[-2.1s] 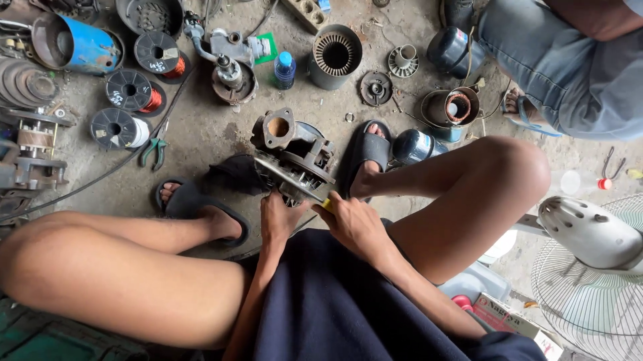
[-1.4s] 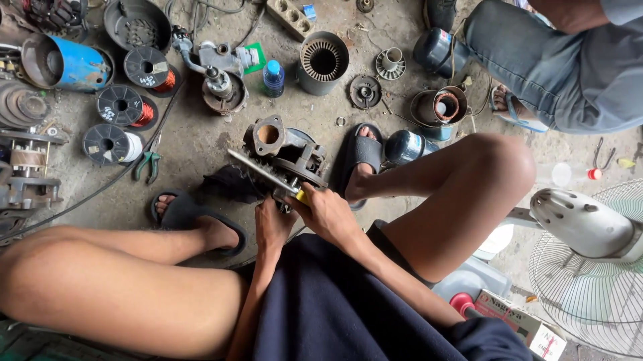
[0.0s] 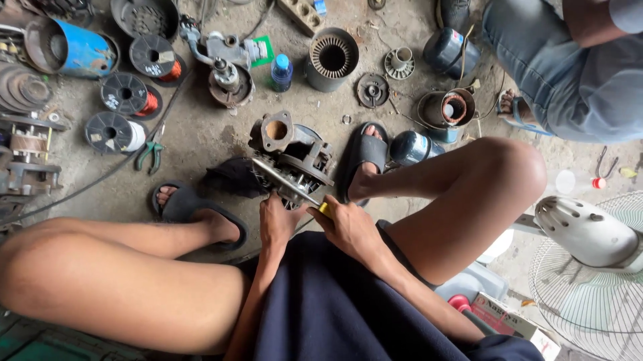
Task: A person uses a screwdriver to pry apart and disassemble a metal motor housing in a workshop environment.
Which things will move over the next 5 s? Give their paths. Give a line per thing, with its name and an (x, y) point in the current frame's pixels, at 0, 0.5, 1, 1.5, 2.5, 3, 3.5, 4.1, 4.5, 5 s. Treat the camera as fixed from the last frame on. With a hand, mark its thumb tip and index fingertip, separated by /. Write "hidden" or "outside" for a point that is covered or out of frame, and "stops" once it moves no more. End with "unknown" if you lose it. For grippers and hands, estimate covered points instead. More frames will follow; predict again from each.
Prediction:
wire brush with yellow handle: (303, 196) (298, 185) (282, 174) (290, 179) (313, 188) (314, 186) (316, 189) (304, 190) (302, 188) (287, 173)
left hand: (301, 203)/(287, 199) (298, 203)/(289, 198) (296, 203)/(290, 199) (301, 198)/(293, 203) (307, 198)/(282, 183) (306, 194)/(292, 183) (308, 196)/(276, 180) (303, 201)/(280, 194) (300, 198)/(284, 193) (290, 192)/(285, 189)
right hand: (313, 216)/(328, 211) (302, 204)/(316, 201) (291, 195)/(304, 189) (298, 198)/(313, 196) (321, 208)/(332, 211) (322, 206)/(334, 211) (324, 212)/(335, 211) (313, 208)/(327, 204) (312, 207)/(328, 203) (294, 193)/(311, 190)

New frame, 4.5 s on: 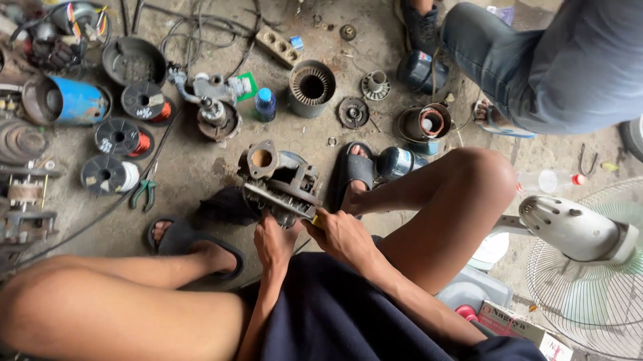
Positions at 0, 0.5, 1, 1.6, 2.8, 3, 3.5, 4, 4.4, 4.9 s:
wire brush with yellow handle: (295, 212) (280, 198) (317, 215) (320, 221) (299, 203) (317, 215) (293, 201) (280, 194) (286, 204) (310, 218)
right hand: (307, 228)/(322, 223) (289, 217)/(305, 212) (329, 231)/(338, 239) (334, 239)/(346, 236) (310, 222)/(324, 221) (327, 233)/(342, 231) (304, 220)/(321, 219) (293, 214)/(311, 212) (299, 225)/(313, 218) (319, 236)/(338, 235)

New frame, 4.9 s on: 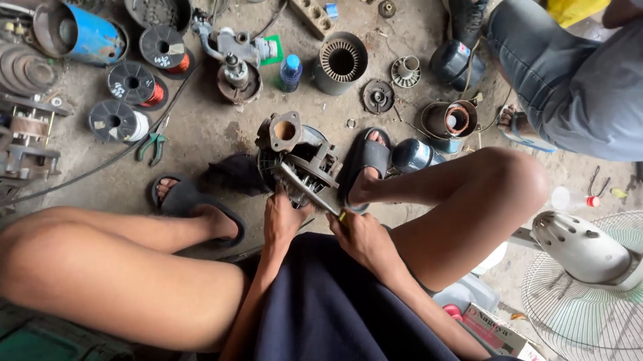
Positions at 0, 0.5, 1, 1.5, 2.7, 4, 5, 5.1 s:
wire brush with yellow handle: (321, 202) (310, 185) (313, 194) (313, 189) (301, 193) (332, 194) stops
left hand: (310, 205)/(290, 192) (310, 201)/(292, 194) (307, 202)/(290, 194) (311, 202)/(294, 195) (310, 202)/(298, 204) (319, 206)/(277, 183) stops
right hand: (329, 221)/(346, 223) (317, 204)/(329, 200) (320, 213)/(334, 213) (319, 207)/(332, 209) (309, 212)/(326, 215) (342, 211)/(351, 214) (341, 212)/(354, 218) (342, 212)/(355, 219)

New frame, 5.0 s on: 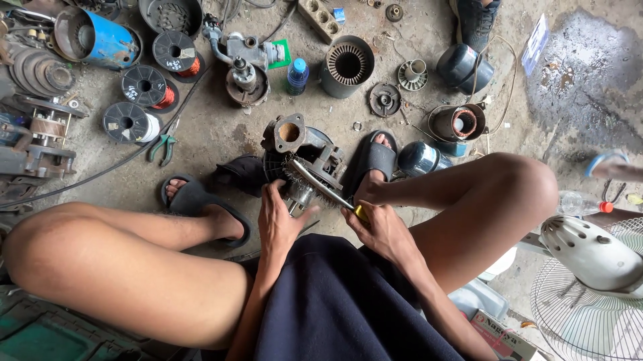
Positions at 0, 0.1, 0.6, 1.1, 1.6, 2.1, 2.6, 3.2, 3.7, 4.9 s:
wire brush with yellow handle: (337, 198) (336, 194) (335, 197) (335, 197) (336, 196) (335, 196) (333, 195) (331, 197) (318, 195) (311, 191)
left hand: (319, 203)/(283, 181) (314, 204)/(285, 186) (312, 200)/(283, 186) (326, 207)/(278, 175) (316, 200)/(278, 175) (316, 199)/(281, 178) (324, 207)/(282, 179) (316, 201)/(289, 185) (316, 203)/(296, 190) (307, 201)/(294, 196)
right hand: (345, 212)/(358, 218) (346, 212)/(358, 219) (345, 212)/(356, 219) (344, 212)/(356, 221) (345, 212)/(357, 218) (344, 212)/(356, 219) (343, 211)/(356, 221) (341, 216)/(353, 216) (329, 210)/(342, 219) (318, 207)/(332, 223)

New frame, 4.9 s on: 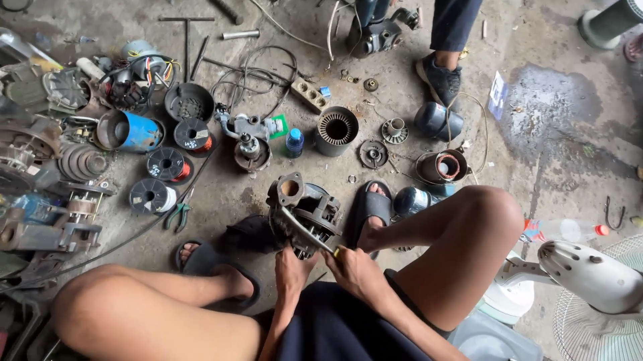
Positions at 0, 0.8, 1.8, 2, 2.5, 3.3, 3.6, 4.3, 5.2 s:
wire brush with yellow handle: (318, 242) (310, 232) (323, 244) (313, 241) (323, 244) (310, 224) (314, 234) (350, 252) (312, 232)
left hand: (317, 252)/(305, 248) (314, 256)/(301, 247) (315, 255)/(301, 249) (314, 256)/(302, 255) (316, 258)/(304, 258) (316, 249)/(305, 246) (315, 254)/(305, 251) (315, 251)/(287, 237) (319, 247)/(304, 242)
right hand: (326, 256)/(341, 270) (317, 248)/(330, 248) (334, 266)/(347, 258) (323, 259)/(340, 259) (330, 262)/(348, 262) (312, 239)/(328, 241) (320, 248)/(332, 248) (355, 265)/(381, 269) (321, 248)/(337, 245)

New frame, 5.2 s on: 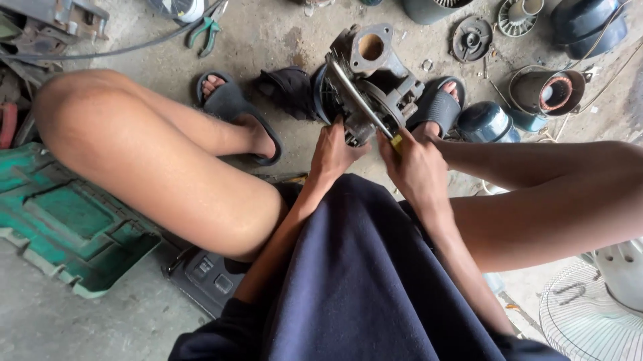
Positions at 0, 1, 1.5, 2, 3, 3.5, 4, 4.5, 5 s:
wire brush with yellow handle: (376, 119) (377, 118) (388, 135) (391, 140) (404, 158) (395, 153) (457, 149) (383, 131) (383, 129)
right hand: (380, 142)/(397, 146) (383, 138)/(397, 141) (388, 152)/(399, 152) (394, 156)/(407, 161) (407, 185)/(424, 191) (396, 180)/(407, 185) (465, 171)/(451, 192) (387, 158)/(403, 155) (386, 154)/(395, 158)

